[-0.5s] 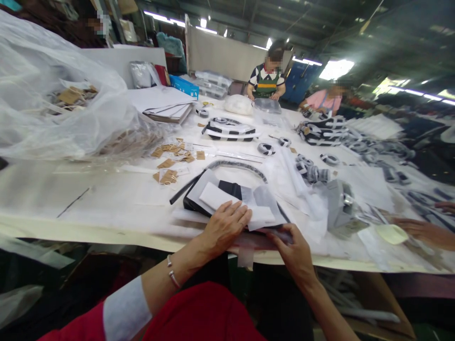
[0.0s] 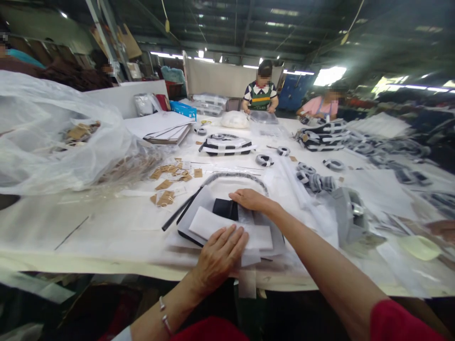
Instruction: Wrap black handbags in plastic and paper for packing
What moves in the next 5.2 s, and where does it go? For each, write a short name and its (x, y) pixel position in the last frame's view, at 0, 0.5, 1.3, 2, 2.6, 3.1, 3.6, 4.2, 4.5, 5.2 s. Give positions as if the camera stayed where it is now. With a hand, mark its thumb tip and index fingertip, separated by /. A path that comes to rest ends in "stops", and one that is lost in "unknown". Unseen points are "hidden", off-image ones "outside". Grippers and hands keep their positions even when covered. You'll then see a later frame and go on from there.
translucent paper strip: (246, 223) (250, 233) (251, 234) (256, 246) (253, 253) (253, 254) (251, 260) (249, 258) (248, 257) (250, 262)
left hand: (236, 249)/(248, 236) (237, 251)/(247, 237) (237, 251)/(248, 236) (238, 252)/(249, 238) (240, 252)/(250, 240) (242, 254)/(255, 242) (242, 256)/(255, 246) (243, 254)/(252, 243) (240, 251)/(250, 242) (252, 256)/(248, 251)
right hand: (230, 195)/(235, 203) (235, 198)/(243, 209) (255, 205)/(247, 211) (258, 205)/(259, 211) (272, 260)/(264, 255) (245, 279)/(236, 275) (254, 272)/(249, 275) (257, 271)/(248, 273) (255, 268)/(246, 266) (258, 281)/(249, 284)

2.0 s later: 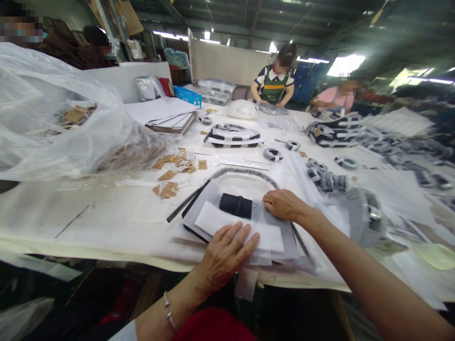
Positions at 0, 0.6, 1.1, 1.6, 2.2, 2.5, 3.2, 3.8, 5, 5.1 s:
translucent paper strip: (262, 244) (262, 256) (261, 256) (259, 264) (256, 261) (256, 260) (258, 266) (258, 264) (254, 252) (254, 249)
left hand: (245, 252)/(258, 238) (247, 251)/(257, 239) (249, 253)/(264, 243) (248, 256)/(263, 247) (250, 254)/(260, 243) (246, 251)/(257, 242) (260, 258)/(256, 252) (257, 264)/(258, 255) (258, 262)/(256, 254) (257, 256)/(256, 253)
right hand: (265, 203)/(266, 208) (284, 265)/(275, 260) (251, 280)/(242, 275) (265, 278)/(258, 280) (267, 275)/(257, 278) (265, 273)/(254, 269) (268, 287)/(258, 290) (269, 290)/(258, 294) (262, 255)/(255, 259) (260, 249)/(255, 255)

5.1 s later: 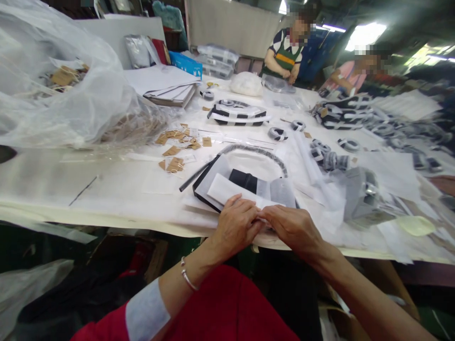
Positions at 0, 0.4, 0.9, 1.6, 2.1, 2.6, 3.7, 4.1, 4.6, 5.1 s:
translucent paper strip: (261, 215) (261, 210) (264, 212) (266, 202) (269, 204) (263, 201) (258, 206) (262, 197) hidden hidden
left hand: (262, 221)/(262, 219) (257, 214)/(257, 217) (256, 224)/(266, 220) (260, 224)/(269, 218) (258, 219)/(273, 217) (254, 221)/(267, 215) stops
right hand: (267, 215)/(262, 220) (258, 204)/(262, 210) (260, 202)/(263, 209) (375, 192)/(370, 192) (374, 193)/(375, 200) (373, 230)/(380, 236) (258, 206)/(263, 201) (258, 184)/(257, 176) unknown

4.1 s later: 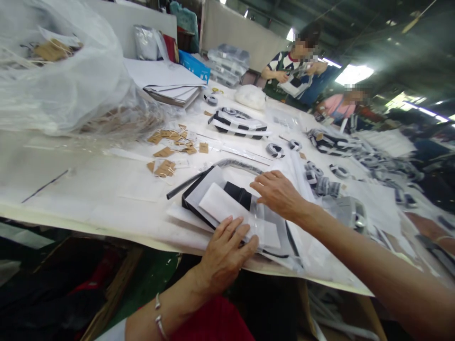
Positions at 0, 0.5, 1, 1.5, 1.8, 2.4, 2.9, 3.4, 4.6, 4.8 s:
black handbag with white padding: (235, 210) (235, 210) (235, 210) (243, 208) (246, 209) (246, 212) (244, 210) (240, 210) (248, 211) (249, 211)
long white foam strip: (231, 241) (231, 241) (236, 241) (241, 241) (243, 241) (250, 243) (249, 244) (243, 242) (267, 239) (275, 242)
translucent paper strip: (256, 220) hidden hidden hidden hidden hidden (268, 222) (268, 225) (285, 223) (283, 230)

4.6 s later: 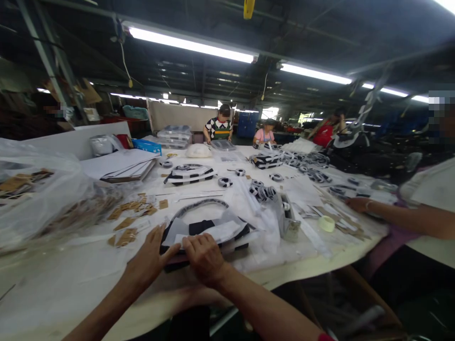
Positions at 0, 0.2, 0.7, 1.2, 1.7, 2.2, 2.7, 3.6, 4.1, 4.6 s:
black handbag with white padding: (205, 237) (205, 236) (202, 234) (181, 203) (166, 204) (163, 203) (163, 204) (191, 234) (174, 202) (166, 201)
long white foam strip: (213, 248) (219, 247) (216, 247) (180, 208) (160, 202) (159, 203) (160, 204) (206, 245) (178, 201) (170, 197)
translucent paper strip: (227, 231) (227, 237) (223, 237) (179, 209) (160, 206) (159, 209) (159, 209) (210, 243) (174, 208) (169, 205)
translucent paper strip: hidden hidden hidden (243, 219) (247, 222) (245, 221) (242, 221) (188, 296) (183, 275) (211, 268)
left hand: (179, 242)/(170, 225) (183, 260)/(194, 238) (176, 257)/(189, 238) (156, 241)/(149, 229) (152, 242)/(140, 235) (151, 243)/(140, 237) (150, 244)/(140, 237) (158, 262)/(171, 243) (154, 247)/(145, 237) (151, 247)/(142, 237)
right hand: (188, 252)/(184, 239) (189, 251)/(187, 241) (185, 253)/(182, 246) (253, 239)/(250, 236) (261, 234)/(258, 238) (252, 213)/(249, 211) (250, 216)/(252, 217) (178, 295)/(185, 297) (180, 309)/(178, 314) (185, 258)/(181, 271)

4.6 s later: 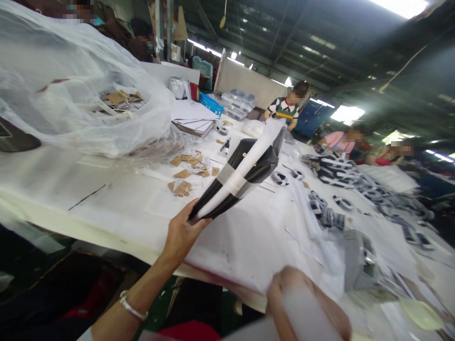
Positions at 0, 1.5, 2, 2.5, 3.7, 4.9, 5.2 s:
black handbag with white padding: (236, 176) (259, 220) (257, 240) (250, 235) (254, 234) stops
long white foam strip: (238, 173) (274, 226) (266, 271) (253, 269) hidden (265, 263) (265, 263)
translucent paper strip: (234, 181) (268, 227) (272, 265) (261, 263) hidden (277, 251) (277, 251)
translucent paper strip: (295, 308) hidden (197, 286) (195, 286) (187, 290) (230, 279) (231, 273)
left hand: (207, 216)/(199, 199) (211, 229)/(218, 214) (217, 237)/(229, 230) (215, 238)/(226, 231) (213, 236)/(224, 224) (226, 250)/(235, 239) (228, 255)/(233, 240)

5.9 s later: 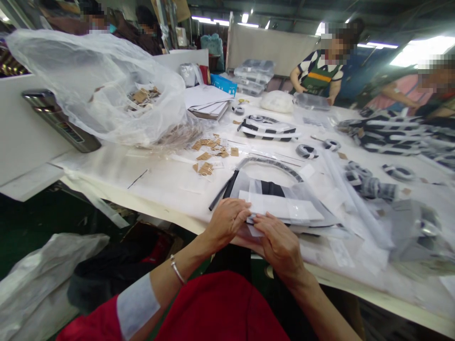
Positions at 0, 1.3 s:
translucent paper strip: (254, 224) (252, 210)
right hand: (263, 231)/(252, 226) (252, 202)/(257, 209)

